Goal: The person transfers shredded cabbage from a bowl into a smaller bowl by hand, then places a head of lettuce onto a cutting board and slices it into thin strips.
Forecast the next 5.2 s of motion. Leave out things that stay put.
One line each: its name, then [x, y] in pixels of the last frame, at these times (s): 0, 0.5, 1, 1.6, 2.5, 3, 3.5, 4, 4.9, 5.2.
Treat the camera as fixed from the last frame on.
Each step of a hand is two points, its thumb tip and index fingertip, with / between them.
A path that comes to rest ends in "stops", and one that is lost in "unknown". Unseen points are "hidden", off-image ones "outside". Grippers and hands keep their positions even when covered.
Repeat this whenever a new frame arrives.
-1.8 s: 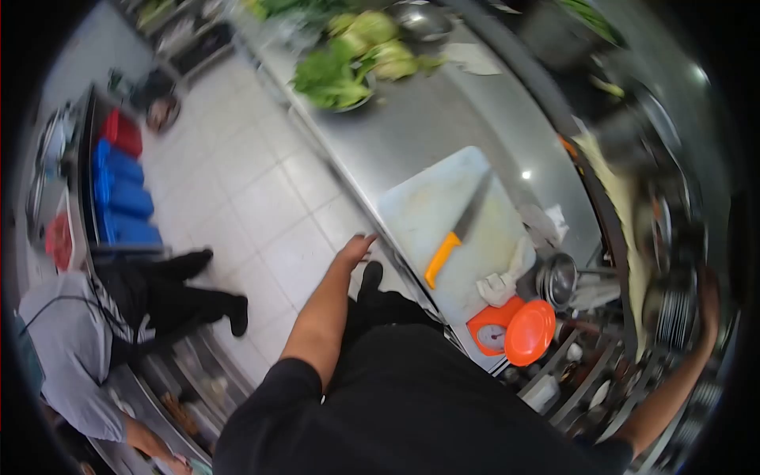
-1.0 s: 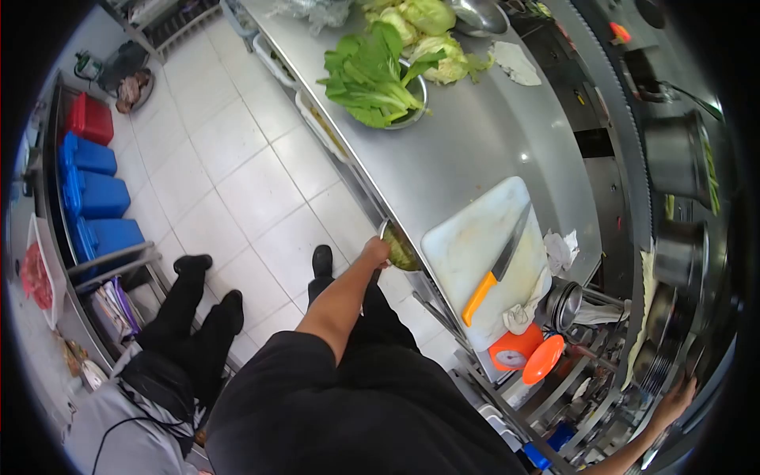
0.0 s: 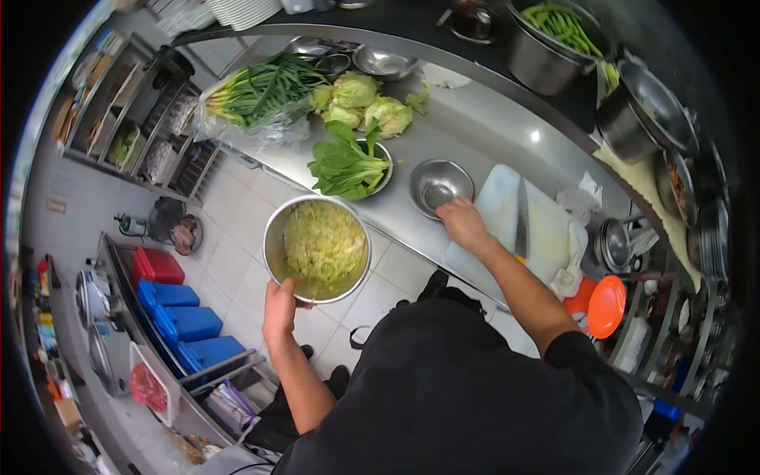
deep steel pot: [317, 248] [399, 171] [418, 158] [415, 139] [420, 117] [431, 125] [438, 127] [443, 129] [441, 123] [433, 117]
shredded cabbage: [323, 245] [415, 133] [415, 98] [388, 96] [419, 93] [420, 115] [422, 108] [426, 113] [441, 141] [442, 148]
left hand: [293, 274]/[302, 270] [359, 181]/[363, 179] [373, 162]/[373, 139] [376, 140]/[367, 114] [384, 122]/[370, 104] [392, 123]/[383, 106] [400, 132]/[389, 108] [403, 136]/[394, 109] [407, 139]/[396, 108] [402, 134]/[387, 108]
right hand: [446, 224]/[440, 216] [465, 187]/[463, 183] [394, 171]/[388, 124] [413, 146]/[406, 121] [439, 181]/[442, 167] [428, 117]/[430, 107] [408, 128]/[438, 120] [401, 133]/[405, 121] [440, 191]/[438, 174] [443, 193]/[439, 185]

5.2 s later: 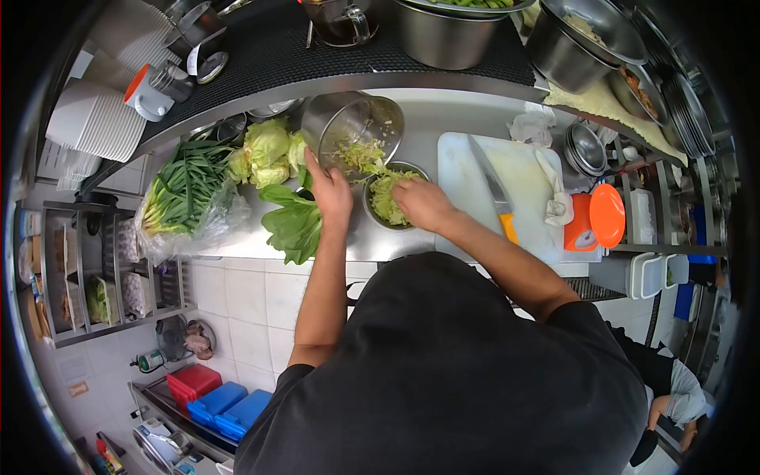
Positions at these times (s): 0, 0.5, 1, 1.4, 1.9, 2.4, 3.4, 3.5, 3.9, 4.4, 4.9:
deep steel pot: [354, 133] [389, 135] [383, 135] [378, 138] [382, 137] [380, 132] [382, 130] [372, 132] [354, 133] [351, 121] [401, 111]
left hand: [334, 169]/[305, 150] [355, 181]/[332, 144] [353, 178]/[329, 142] [348, 179]/[323, 146] [354, 178]/[329, 152] [354, 164]/[329, 143] [354, 155]/[325, 134] [347, 158]/[321, 142] [333, 156]/[321, 148] [336, 142]/[349, 140] [383, 105]/[381, 115]
right hand: [405, 202]/[396, 194] [365, 166]/[369, 161] [395, 164]/[396, 161] [397, 177]/[393, 168] [382, 186]/[373, 182] [401, 201]/[392, 194] [393, 207]/[379, 181] [398, 206]/[383, 179] [411, 205]/[397, 180] [428, 189]/[422, 169] [506, 226]/[524, 202]

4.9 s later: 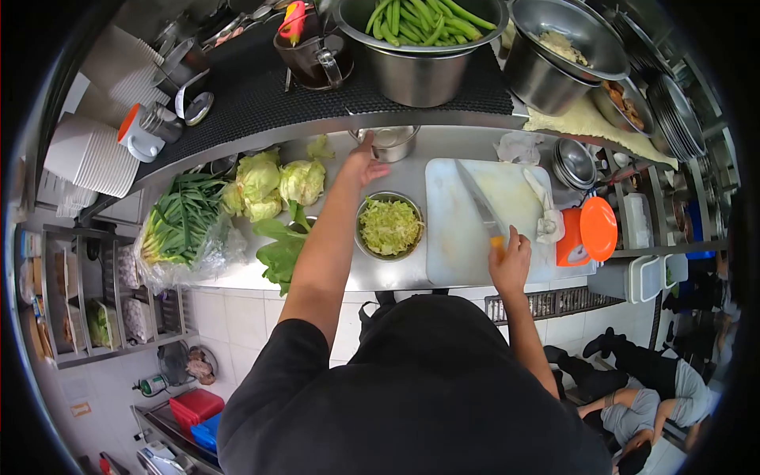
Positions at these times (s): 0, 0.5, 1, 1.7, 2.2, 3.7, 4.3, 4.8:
small steel bowl: [389, 226] [397, 238] [335, 277] [251, 265] stops
shredded cabbage: [389, 226] [402, 240] [337, 280] [248, 264] [256, 265] stops
orange-handled chef's knife: [487, 218] [493, 208] [485, 202] [511, 208] [501, 220] [566, 236] [554, 224] [553, 226]
head of lettuce: [258, 177] [258, 177] [258, 177] [258, 177] [260, 173] [467, 234] [468, 234] [486, 228]
left hand: [369, 135]/[368, 145] [361, 225]/[362, 221] [303, 300]/[305, 297] [241, 290]/[243, 294] [267, 198]/[247, 163] [492, 217]/[480, 202] [485, 215]/[478, 200] [499, 207]/[483, 189]
right hand: [495, 250]/[513, 225] [503, 238]/[513, 208] [505, 225]/[507, 206] [514, 243]/[521, 236] [504, 254]/[512, 248] [531, 261]/[538, 257] stops

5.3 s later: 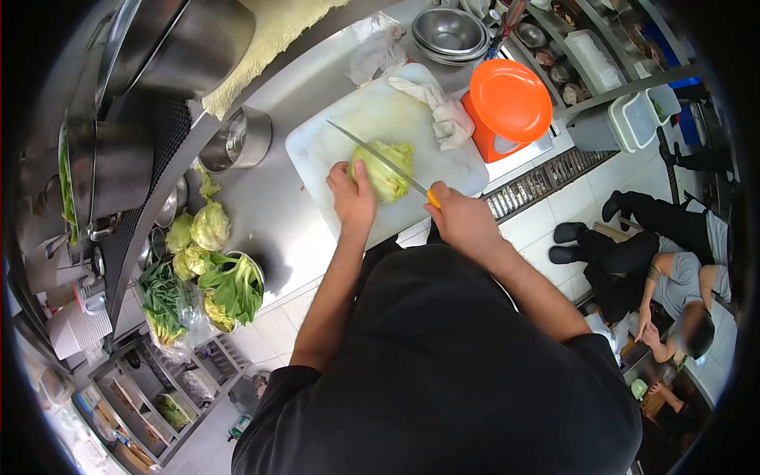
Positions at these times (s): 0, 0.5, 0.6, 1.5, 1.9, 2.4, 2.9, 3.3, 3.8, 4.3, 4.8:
orange-handled chef's knife: [392, 166] [391, 173] [393, 175] [374, 169] [375, 169] [400, 157] [395, 170] [387, 199] [392, 192] [390, 189] [385, 184]
head of lettuce: [382, 170] [384, 169] [383, 169] [384, 170] [376, 188] [370, 195] [373, 196] [376, 192] [379, 183] stops
lettuce half: hidden hidden hidden hidden [392, 155] [409, 139] stops
left hand: [359, 164]/[344, 163] [374, 174]/[356, 156] [374, 175]/[356, 157] [377, 178]/[358, 159] [371, 194]/[359, 169] [365, 215]/[352, 191] [377, 215]/[355, 193] [379, 205]/[358, 192] [375, 192]/[355, 184] stops
right hand: [428, 208]/[441, 198] [434, 218]/[448, 206] [437, 221]/[450, 210] [407, 202]/[417, 194] [413, 201]/[422, 191] [438, 187]/[447, 178] [433, 204]/[444, 193] [436, 231]/[442, 217] [444, 228]/[445, 212] [453, 223]/[443, 206] [447, 215]/[435, 198]

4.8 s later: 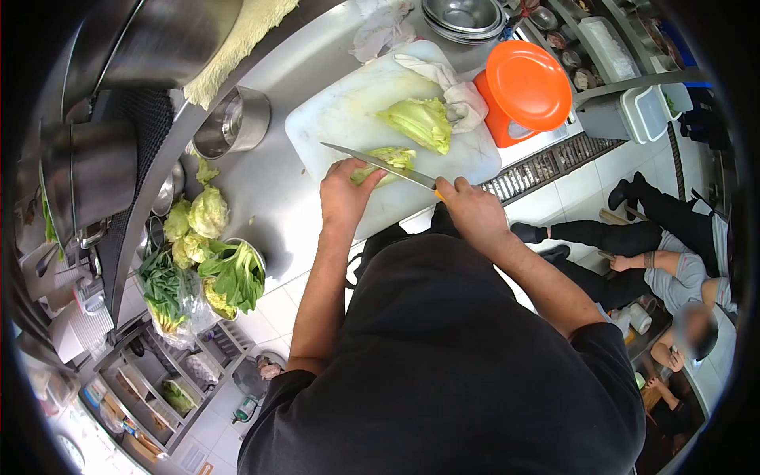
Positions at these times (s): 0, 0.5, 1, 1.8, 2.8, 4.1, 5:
orange-handled chef's knife: [392, 169] [390, 160] [384, 153] [388, 152] [450, 173] [416, 231] [543, 82]
head of lettuce: [385, 164] [386, 160] [387, 163] [361, 174] [342, 146] [336, 149] [336, 149]
lettuce core piece: hidden hidden [409, 152] [409, 152] [409, 152] [405, 164] [467, 20]
left hand: [383, 174]/[360, 166] [385, 166]/[361, 160] [385, 169]/[363, 160] [367, 193]/[341, 176] [364, 166]/[330, 133] [412, 168]/[416, 161] [457, 9]/outside
right hand: [458, 203]/[445, 185] [455, 196]/[444, 179] [440, 184]/[433, 172] [436, 190]/[440, 176] [496, 210]/[498, 198] [412, 250]/[419, 260] [550, 120]/[550, 131]

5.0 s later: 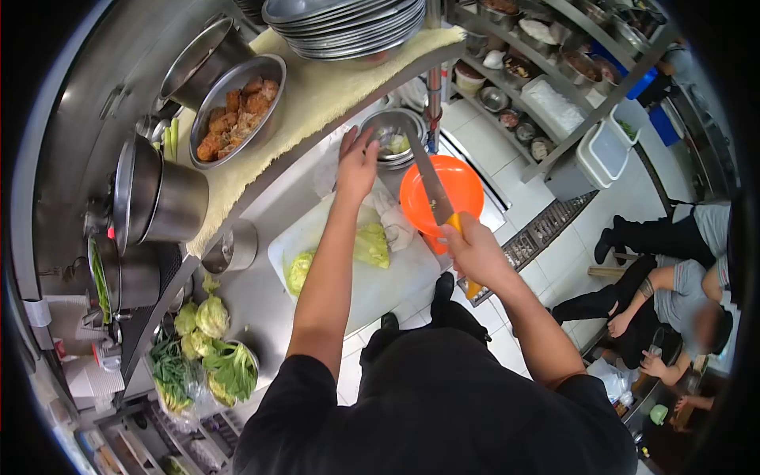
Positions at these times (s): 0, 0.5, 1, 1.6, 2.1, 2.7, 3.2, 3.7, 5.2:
orange-handled chef's knife: [435, 196] [384, 249] [357, 302] [371, 305] [360, 296] [339, 284] [328, 270] [329, 274] [323, 278]
head of lettuce: [299, 272] [299, 272] [305, 272] [314, 294] [329, 296] stops
left hand: [374, 144]/[368, 128] [305, 306]/[275, 286] [312, 286]/[296, 265] [301, 291]/[291, 291] [341, 301]/[329, 280] [333, 288]/[331, 282] [334, 288]/[333, 283] [333, 287]/[333, 284] [325, 288]/[324, 285]
right hand: [442, 228]/[451, 235] [412, 298]/[421, 299] [379, 343]/[391, 339] [391, 341]/[403, 338] [382, 329]/[395, 323] [366, 315]/[375, 308] [356, 303]/[365, 296] [356, 307]/[365, 300] [352, 309]/[360, 302]

